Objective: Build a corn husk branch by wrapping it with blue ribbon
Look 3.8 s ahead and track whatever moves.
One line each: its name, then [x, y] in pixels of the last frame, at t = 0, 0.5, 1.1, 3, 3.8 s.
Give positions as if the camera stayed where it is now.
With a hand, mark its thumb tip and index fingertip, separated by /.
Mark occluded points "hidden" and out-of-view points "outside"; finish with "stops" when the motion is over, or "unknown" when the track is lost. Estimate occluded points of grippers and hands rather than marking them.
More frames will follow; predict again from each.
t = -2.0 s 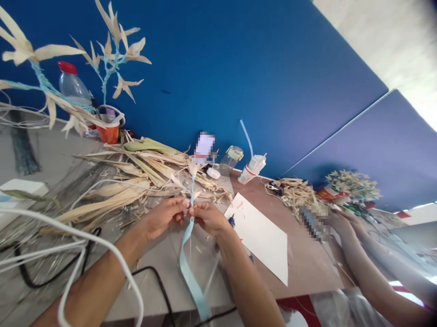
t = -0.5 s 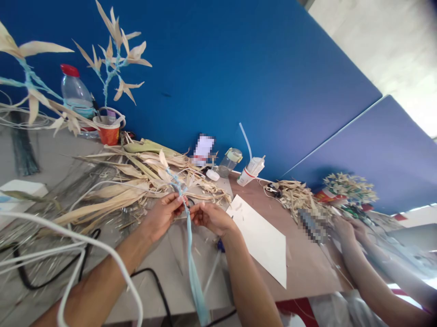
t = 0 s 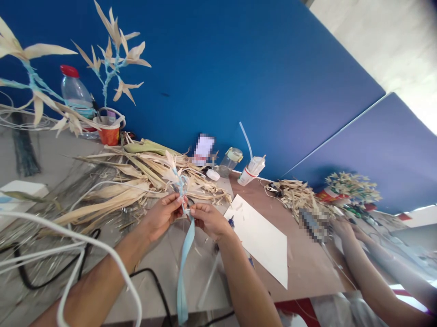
light blue ribbon: [182, 268] [182, 268] [171, 266] [193, 257] [187, 268]
left hand: [188, 199]/[187, 201] [188, 199]/[185, 203] [188, 201]/[182, 206] [184, 203]/[182, 210] [185, 203]/[181, 211]
right hand: [189, 211]/[190, 213] [186, 213]/[188, 215] [182, 218]/[180, 221] [191, 205]/[192, 213] [208, 193]/[208, 206]

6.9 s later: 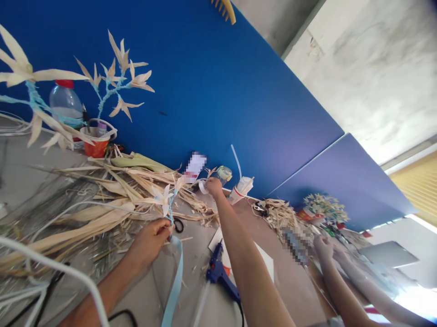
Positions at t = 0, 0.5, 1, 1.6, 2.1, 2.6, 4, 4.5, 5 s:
light blue ribbon: [178, 280] [177, 281] [176, 284] [175, 300] [174, 302] [175, 303] [174, 307] [174, 307] [172, 309]
small corn husk flower sprig: [210, 173] [205, 175] [212, 185] [182, 231] [183, 230] [182, 228] [183, 228] [182, 227] [179, 227]
right hand: [204, 181]/[205, 181] [208, 186]/[206, 183] [211, 179]/[209, 183] [176, 240]/[181, 240] [179, 236]/[184, 239] [179, 235]/[183, 240] [182, 233]/[186, 239] [182, 234]/[185, 239] [179, 238]/[181, 233]

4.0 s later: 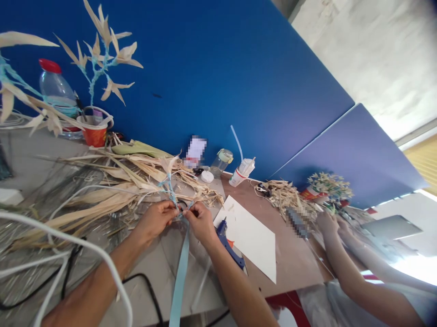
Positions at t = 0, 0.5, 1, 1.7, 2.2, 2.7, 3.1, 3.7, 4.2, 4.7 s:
corn husk branch with blue-wrapped stem: [172, 192] [171, 191] [170, 191] [167, 189] [168, 190] [166, 190] stops
blue hot glue gun: [226, 240] [226, 240] [226, 240] [222, 242] [261, 228] [203, 225] [213, 224] [193, 229] stops
left hand: [182, 210]/[180, 213] [182, 211]/[179, 213] [181, 211]/[178, 211] [178, 208]/[175, 208] [179, 209]/[176, 208] [177, 208]/[175, 207] stops
right hand: [185, 212]/[189, 216] [185, 212]/[189, 217] [182, 215]/[185, 212] [229, 256]/[226, 232] [252, 236]/[242, 230] [199, 235]/[198, 234] [208, 234]/[214, 229] [186, 240]/[197, 241] [188, 240]/[198, 242] [190, 243]/[199, 245]

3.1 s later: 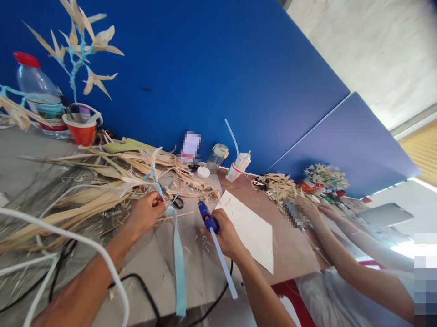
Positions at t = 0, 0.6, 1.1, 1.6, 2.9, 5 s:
corn husk branch with blue-wrapped stem: [157, 184] [157, 185] [157, 185] [157, 186] [158, 186] [171, 187]
light blue ribbon: [180, 262] [180, 265] [179, 264] [180, 262] [182, 263] [156, 222]
blue hot glue gun: [208, 219] [187, 224] [187, 224] [188, 227] [189, 227] [217, 235]
left hand: [172, 202]/[167, 203] [169, 202]/[166, 203] [170, 202]/[166, 204] [170, 202]/[166, 204] [173, 204]/[167, 206] [179, 213]/[180, 213]
right hand: [203, 228]/[209, 223] [181, 235]/[191, 236] [182, 236]/[193, 237] [184, 239]/[194, 240] [183, 238]/[193, 240] [187, 196]/[184, 195]

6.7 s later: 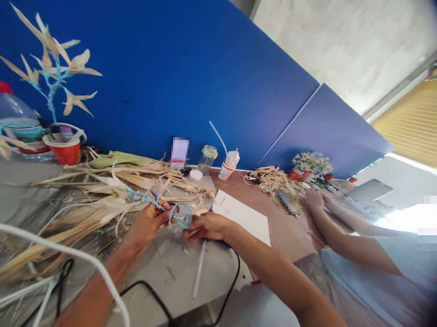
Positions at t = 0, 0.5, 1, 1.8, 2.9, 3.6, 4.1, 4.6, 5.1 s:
corn husk branch with blue-wrapped stem: [148, 199] [159, 199] [151, 200] [156, 202] [159, 202] [165, 203] [173, 203] [166, 202] [167, 202]
light blue ribbon: [183, 215] [188, 238] [177, 228] [185, 236] [179, 240] [176, 240] [176, 239] [178, 242] [178, 243]
left hand: [178, 211]/[168, 208] [185, 224]/[177, 219] [177, 212]/[170, 208] [181, 219]/[175, 213] [178, 219]/[180, 215] [181, 224]/[182, 217] [181, 225]/[181, 229] [180, 224]/[182, 220] [181, 226]/[180, 226]
right hand: [187, 230]/[188, 225] [183, 215]/[183, 215] [176, 226]/[184, 231] [179, 216]/[177, 215] unknown

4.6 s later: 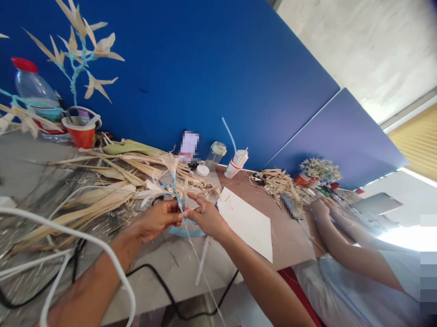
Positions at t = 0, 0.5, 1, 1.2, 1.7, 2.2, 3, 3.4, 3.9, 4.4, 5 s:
corn husk branch with blue-wrapped stem: [175, 193] [177, 193] [179, 193] [181, 190] [185, 187] [172, 185] [179, 187] [173, 189] [174, 189] [178, 188] [179, 191]
light blue ribbon: [185, 232] [184, 233] [183, 232] [183, 232] [178, 232] [178, 233] [183, 226] [189, 227] [190, 235] [181, 231] [180, 243]
left hand: [188, 215]/[190, 211] [189, 217]/[187, 217] [187, 212]/[181, 215] [187, 209]/[183, 211] [187, 205]/[187, 202] [185, 206]/[182, 206] [185, 202]/[183, 204] [185, 201]/[180, 207] [187, 201]/[181, 206] [190, 206]/[185, 205] [190, 207]/[186, 213]
right hand: [182, 213]/[184, 195] [183, 213]/[180, 209] [187, 217]/[186, 220] [185, 212]/[185, 215] [187, 210]/[189, 211] [178, 212]/[184, 215] [182, 214]/[183, 215] [183, 218]/[186, 218] [181, 216]/[186, 218] [178, 214]/[181, 216] [181, 223]/[188, 225]

